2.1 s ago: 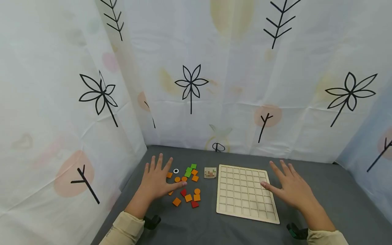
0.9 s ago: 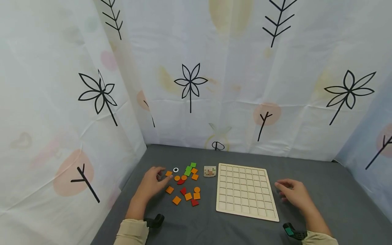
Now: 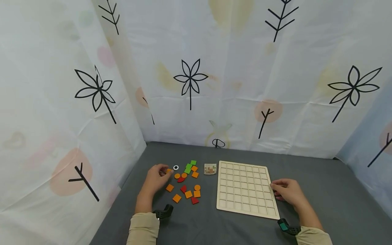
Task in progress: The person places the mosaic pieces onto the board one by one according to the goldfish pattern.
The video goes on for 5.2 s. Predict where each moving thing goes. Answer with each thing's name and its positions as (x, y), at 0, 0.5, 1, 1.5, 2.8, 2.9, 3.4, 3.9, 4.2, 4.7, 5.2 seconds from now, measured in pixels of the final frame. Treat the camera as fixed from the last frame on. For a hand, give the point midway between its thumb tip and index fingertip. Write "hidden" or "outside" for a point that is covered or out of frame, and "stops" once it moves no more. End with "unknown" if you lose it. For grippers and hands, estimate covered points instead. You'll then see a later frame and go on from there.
round orange mosaic piece: (177, 176) (177, 176) (177, 176) (177, 176) (192, 171) (198, 170) (222, 170) (224, 174) stops
left hand: (169, 171) (176, 176) (177, 177) (178, 178) (192, 173) (198, 173) (223, 172) stops

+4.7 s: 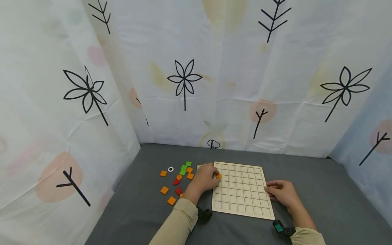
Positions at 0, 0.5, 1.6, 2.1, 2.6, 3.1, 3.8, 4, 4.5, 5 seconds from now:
round orange mosaic piece: (179, 177) (179, 177) (179, 177) (179, 177) (179, 177) (179, 177) (179, 177) (183, 175) (208, 178) (218, 187)
left hand: (219, 177) (218, 175) (172, 166) (166, 171) (178, 177) (180, 179) (180, 179) (184, 177) (210, 180) (219, 189)

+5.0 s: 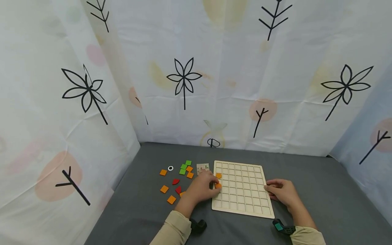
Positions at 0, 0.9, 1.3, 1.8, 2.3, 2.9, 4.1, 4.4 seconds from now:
left hand: (219, 188) (220, 190) (219, 190) (217, 188) (198, 176) (192, 186) (195, 190) (194, 191)

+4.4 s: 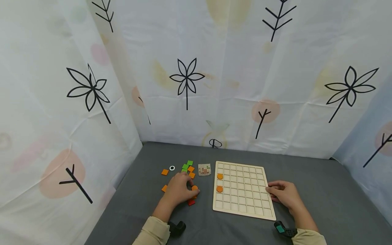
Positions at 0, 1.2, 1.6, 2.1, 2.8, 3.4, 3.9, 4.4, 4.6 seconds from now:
round orange mosaic piece: (195, 188) (220, 190) (227, 194) (227, 197) stops
left hand: (195, 191) (222, 192) (229, 197) (228, 200) (229, 198) (215, 188) (188, 180) (176, 181) (177, 183)

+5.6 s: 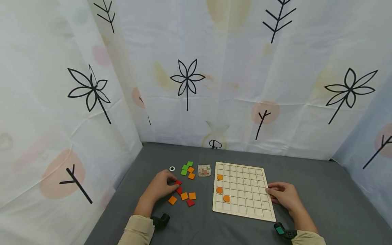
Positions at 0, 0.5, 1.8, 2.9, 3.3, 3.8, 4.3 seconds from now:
red quarter-circle mosaic piece: (178, 182) (178, 182) (231, 194) (235, 198) stops
left hand: (177, 185) (178, 184) (232, 196) (237, 201) (237, 201) (236, 200) (232, 196)

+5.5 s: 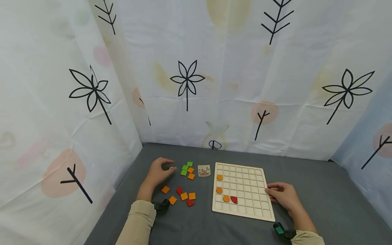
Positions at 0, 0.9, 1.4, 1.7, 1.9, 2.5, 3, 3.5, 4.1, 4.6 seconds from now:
black and white eye mosaic piece: hidden (173, 169) (173, 168) (182, 169) (191, 170) (227, 182) (234, 192) stops
left hand: (174, 167) (170, 172) (171, 171) (181, 171) (191, 171) (227, 185) (234, 194) (233, 194) (232, 192) (225, 184)

